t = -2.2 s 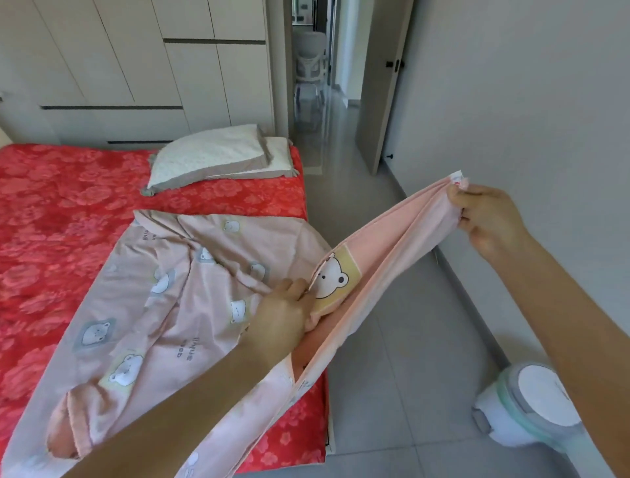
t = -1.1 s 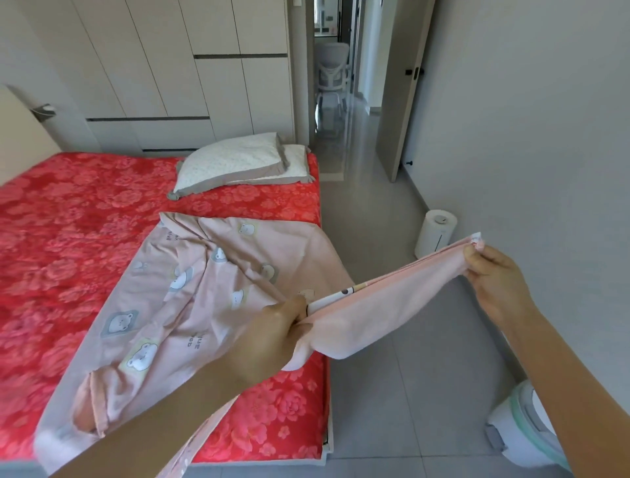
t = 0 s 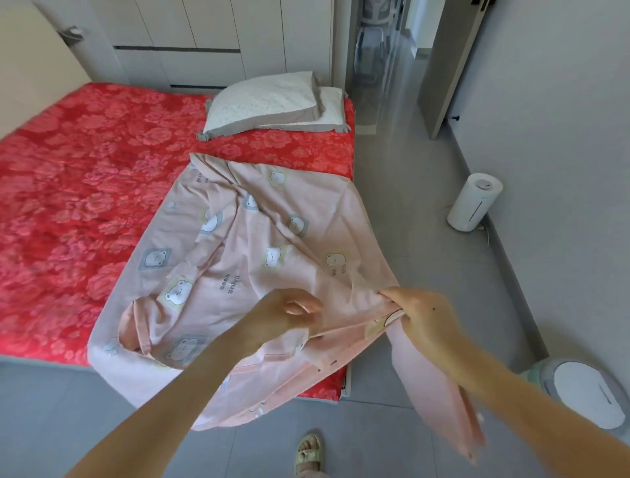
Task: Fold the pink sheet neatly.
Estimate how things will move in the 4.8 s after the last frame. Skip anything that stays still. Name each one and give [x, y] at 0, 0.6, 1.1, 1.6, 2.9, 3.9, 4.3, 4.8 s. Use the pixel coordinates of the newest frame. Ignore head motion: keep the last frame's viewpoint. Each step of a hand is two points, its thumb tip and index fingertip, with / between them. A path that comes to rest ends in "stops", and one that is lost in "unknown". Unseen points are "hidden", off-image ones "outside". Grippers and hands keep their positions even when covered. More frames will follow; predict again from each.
pink bear-print sheet: [261, 276] [236, 278] [219, 268] [209, 284] [191, 288] [198, 259] [223, 257] [208, 255]
left hand: [319, 320]/[320, 312] [283, 300]/[288, 305] [253, 310]/[249, 311] [293, 300]/[296, 290] [273, 260]/[251, 287] [209, 269]/[203, 277] [213, 254]/[220, 263] [227, 283]/[239, 277]
right hand: [404, 314]/[378, 296] [398, 251]/[389, 261] [376, 248]/[330, 206] [382, 242]/[352, 192] [332, 214]/[314, 207] [328, 189]/[302, 164] [335, 187]/[313, 151] [355, 185]/[340, 145]

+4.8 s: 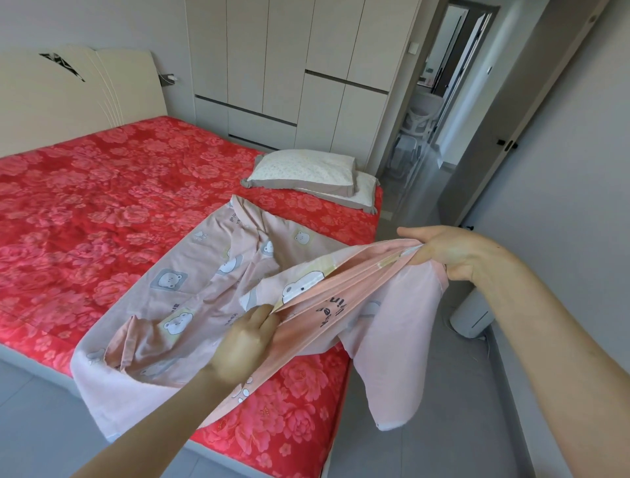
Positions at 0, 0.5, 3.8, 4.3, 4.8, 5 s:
pink bear-print sheet: [256, 296] [257, 309] [286, 41] [229, 150] [161, 278] [145, 297]
left hand: [260, 326]/[275, 323] [318, 344]/[303, 334] outside unknown
right hand: [404, 271]/[393, 233] [407, 261]/[392, 228] outside unknown

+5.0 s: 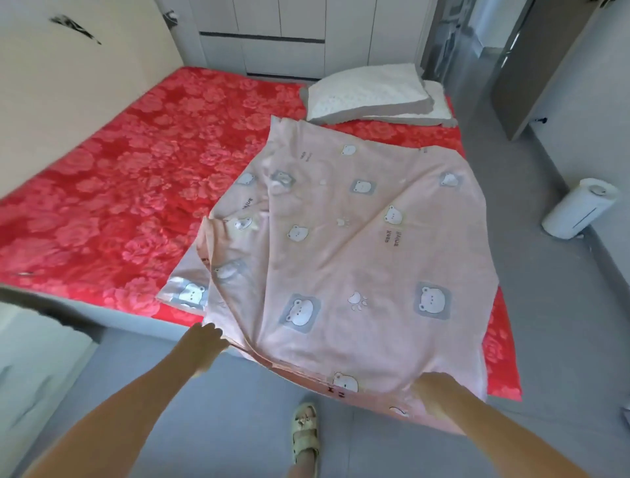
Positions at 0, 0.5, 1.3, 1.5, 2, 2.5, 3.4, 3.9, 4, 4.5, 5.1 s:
pink bear-print sheet: [349, 261] [324, 235] [245, 233] [233, 229] [251, 224] [240, 216] [223, 202] [214, 201] [213, 203] [167, 237] [188, 245]
left hand: [211, 341]/[225, 336] [136, 317]/[139, 319] [106, 281]/[115, 285] [85, 285]/[93, 286] [171, 243]/[168, 235] [180, 255]/[184, 248] [148, 233]/[149, 234] [90, 271]/[94, 274] [106, 269]/[106, 276] [97, 284]/[95, 282] [112, 278]/[118, 283]
right hand: [426, 396]/[419, 397] [253, 285]/[257, 287] [216, 286]/[220, 284] [208, 281]/[213, 279] [193, 252]/[188, 250] [160, 261]/[154, 261] [162, 254]/[157, 254] [129, 270]/[127, 276] [141, 266]/[139, 273] [152, 237]/[142, 241] [149, 233]/[144, 235]

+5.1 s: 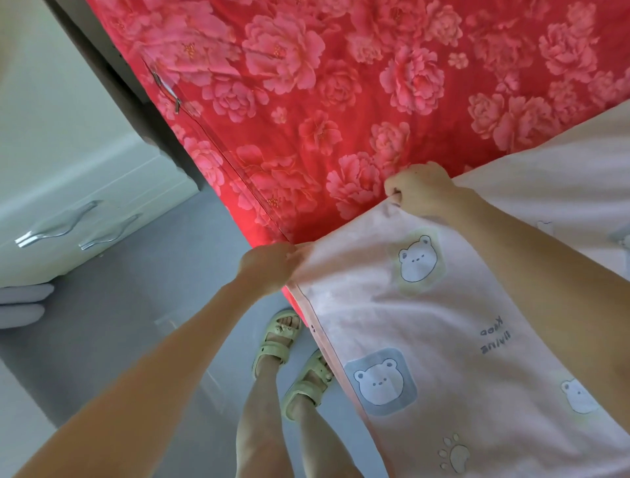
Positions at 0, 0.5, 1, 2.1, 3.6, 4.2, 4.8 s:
pink bear-print sheet: [472, 315] [531, 341] [509, 318] [550, 341] outside outside outside
left hand: [304, 243]/[299, 239] [337, 248]/[322, 247] [327, 242]/[309, 245] [328, 294]/[331, 300] outside outside outside
right hand: [404, 191]/[402, 201] [480, 296]/[470, 310] [479, 211]/[464, 200] [413, 271]/[416, 278] outside outside outside

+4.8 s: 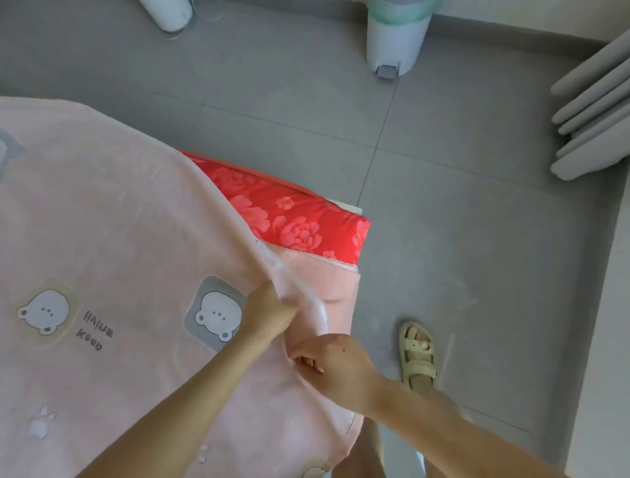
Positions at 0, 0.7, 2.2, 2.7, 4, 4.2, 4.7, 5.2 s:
pink bear-print sheet: [133, 286] [100, 316] [73, 362] [73, 362] [73, 362] [73, 362] [89, 335] [37, 355]
left hand: [297, 295]/[290, 302] [288, 292]/[247, 307] [283, 319]/[288, 318] [21, 230]/[11, 225] outside outside [71, 90]/[52, 103] outside
right hand: [301, 359]/[297, 369] [357, 278]/[377, 285] [392, 231]/[391, 217] [153, 39]/[162, 63] outside outside [39, 33]/[40, 24] outside/[6, 89]

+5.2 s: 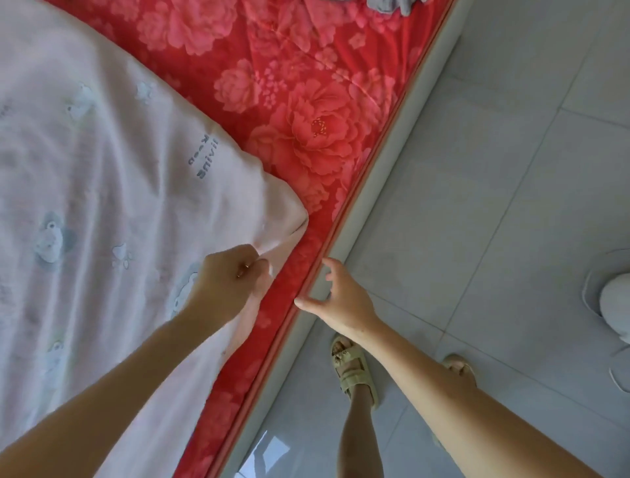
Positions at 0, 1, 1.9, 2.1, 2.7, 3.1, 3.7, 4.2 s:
pink bear-print sheet: [103, 232] [87, 225] [116, 249] [118, 261] [99, 267] [92, 258] [87, 242] [95, 257]
left hand: [260, 260]/[252, 278] [152, 167]/[147, 183] [195, 184]/[168, 197] [192, 180]/[166, 199] [139, 218]/[106, 209] [109, 223]/[105, 215] [85, 206]/[76, 209] [174, 262]/[171, 251]
right hand: [294, 295]/[321, 257] [311, 214]/[302, 208] [274, 228]/[278, 234] [256, 232]/[254, 242] [102, 175]/[116, 188] [119, 222]/[140, 249] [152, 247]/[173, 230] [276, 265]/[267, 277]

